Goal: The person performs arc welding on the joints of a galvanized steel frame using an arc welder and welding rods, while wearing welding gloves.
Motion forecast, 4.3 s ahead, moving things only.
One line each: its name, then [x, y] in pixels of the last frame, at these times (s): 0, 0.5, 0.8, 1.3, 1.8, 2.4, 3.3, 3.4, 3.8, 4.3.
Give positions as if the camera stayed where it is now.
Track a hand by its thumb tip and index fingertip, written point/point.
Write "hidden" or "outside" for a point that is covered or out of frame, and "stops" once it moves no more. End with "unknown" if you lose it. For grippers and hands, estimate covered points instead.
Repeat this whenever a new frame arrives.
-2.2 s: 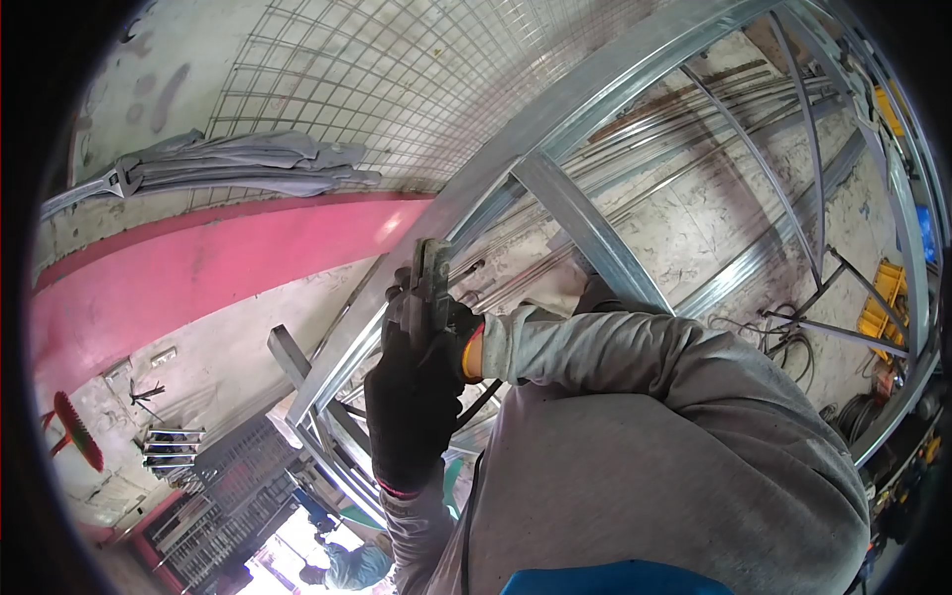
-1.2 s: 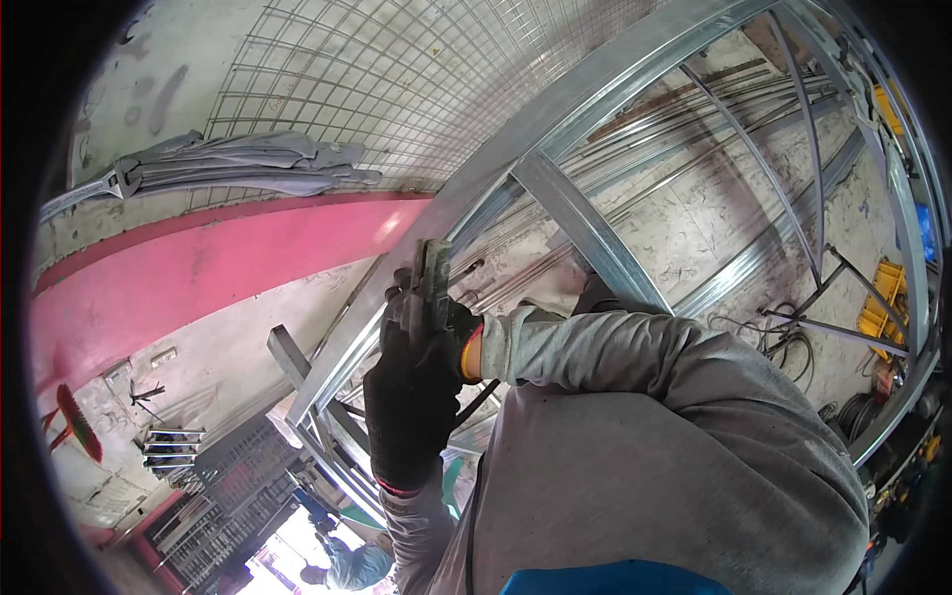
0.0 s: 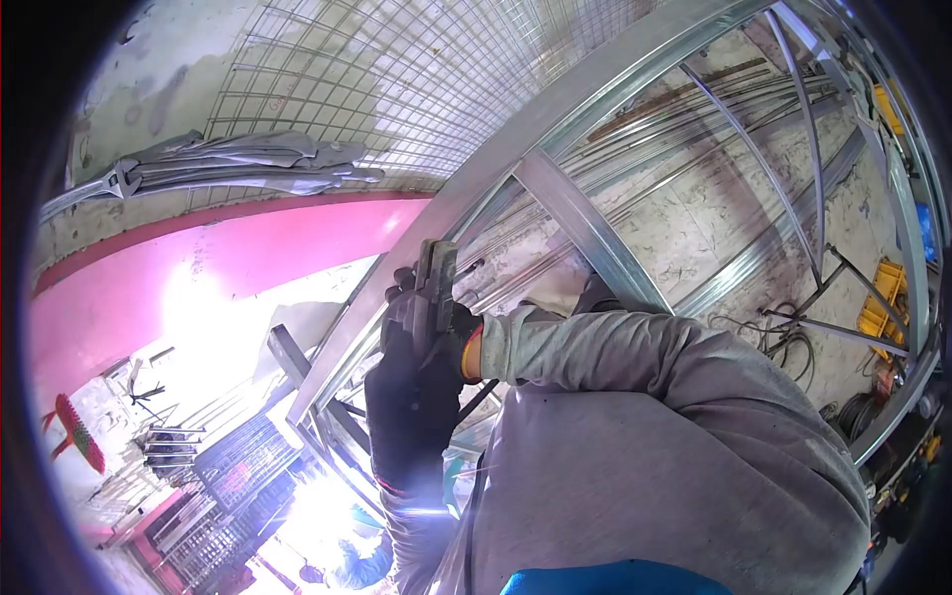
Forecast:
left hand: [440, 339]/[433, 331] [445, 354]/[430, 325] [446, 356]/[427, 323] [446, 345]/[433, 325] [444, 346]/[439, 333] [451, 367]/[440, 340] [445, 357]/[430, 324] [444, 350]/[429, 315] [435, 349]/[426, 333] [449, 370]/[430, 339]
right hand: [436, 283]/[417, 278] [394, 324]/[376, 309] [398, 347]/[379, 321] [429, 308]/[398, 313] [400, 315]/[393, 319] [396, 341]/[379, 321] [413, 301]/[395, 311] [399, 327]/[387, 329] [409, 316]/[389, 310] [393, 348]/[379, 320]

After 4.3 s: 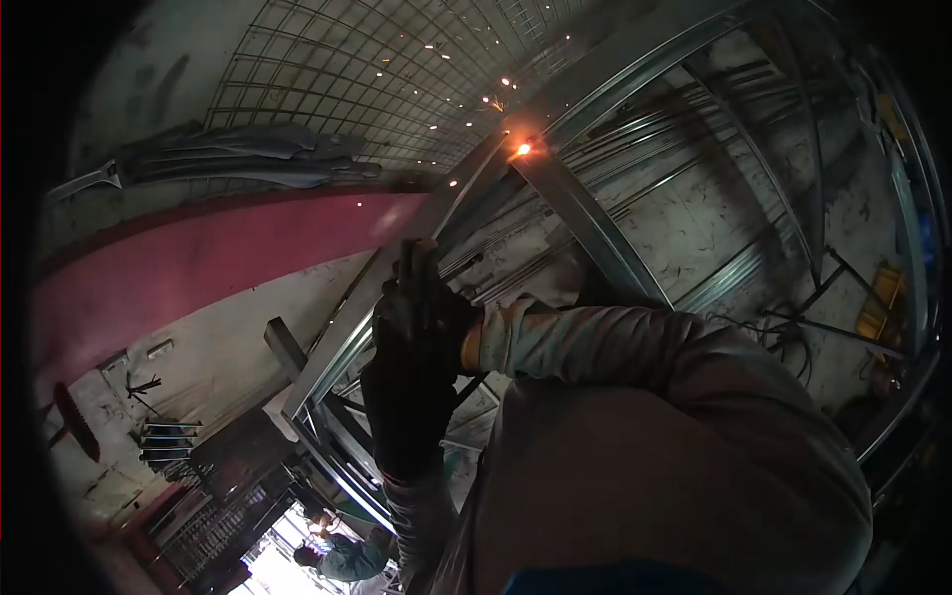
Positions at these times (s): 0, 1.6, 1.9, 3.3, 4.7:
left hand: [446, 363]/[428, 331] [442, 358]/[430, 338] [440, 353]/[418, 316] [438, 339]/[427, 322] [438, 343]/[436, 340]
right hand: [390, 340]/[376, 313] [407, 325]/[383, 309] [402, 341]/[388, 315] [401, 334]/[382, 315] [410, 283]/[387, 292]

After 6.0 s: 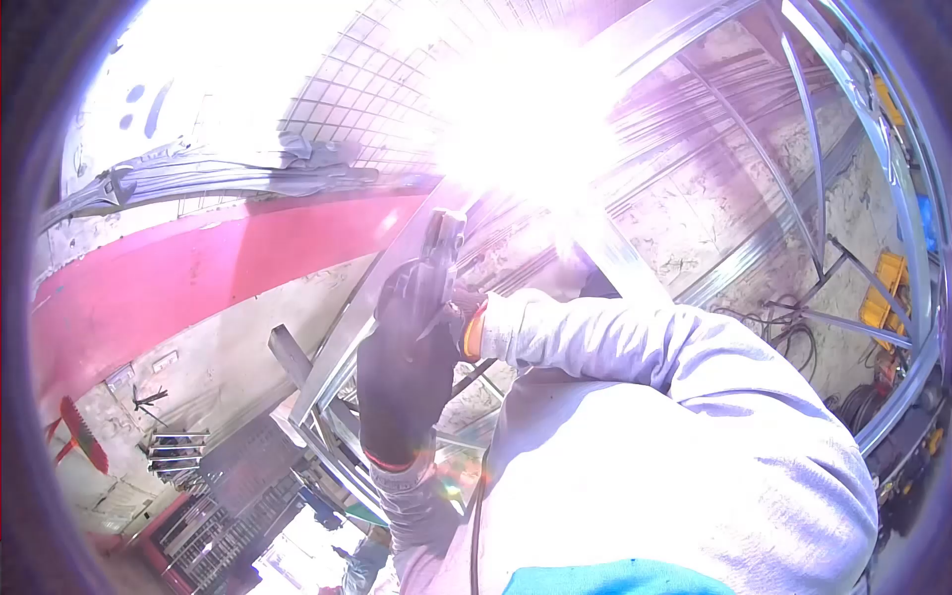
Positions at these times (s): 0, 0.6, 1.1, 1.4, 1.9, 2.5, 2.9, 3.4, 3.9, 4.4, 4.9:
welding electrode holder with rod and cable: [437, 256] [429, 258] [438, 253] [437, 253] [318, 279] [328, 265] [336, 249] [333, 253] [334, 247] [349, 245] [333, 254]
left hand: [442, 336]/[430, 325] [447, 335]/[443, 319] [443, 315]/[426, 284] [440, 318]/[428, 297] [362, 315]/[369, 298] [357, 272]/[349, 273] [363, 261]/[363, 257] [359, 261]/[359, 258] [357, 260]/[363, 258] [368, 255]/[375, 257] [356, 273]/[352, 262]
right hand: [396, 313]/[376, 303] [396, 305]/[378, 305] [393, 310]/[382, 289] [391, 323]/[375, 307] [394, 330]/[390, 308] [417, 360]/[425, 341] [460, 334]/[469, 321] [457, 324]/[464, 309] [461, 300]/[435, 276] [618, 235]/[611, 223] [615, 243]/[611, 228]

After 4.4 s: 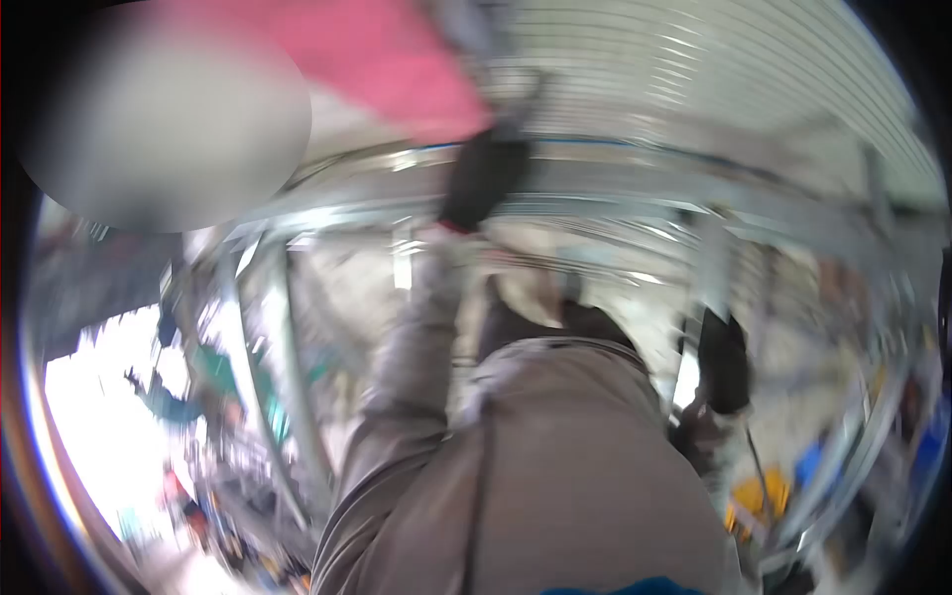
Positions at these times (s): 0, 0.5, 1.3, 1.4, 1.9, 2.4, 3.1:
welding electrode holder with rod and cable: [513, 122] [522, 117] [505, 98] stops
left hand: [523, 148]/[518, 154] [529, 156]/[520, 140] [518, 122]/[511, 132] [519, 123]/[513, 132] [515, 125]/[506, 134] [525, 129]/[521, 133] [524, 128]/[520, 130]
right hand: [709, 323]/[703, 310] [708, 328]/[704, 313] [719, 307]/[696, 275] [718, 307]/[700, 275] [716, 304]/[687, 276] [710, 299]/[688, 275] [711, 298]/[682, 264]

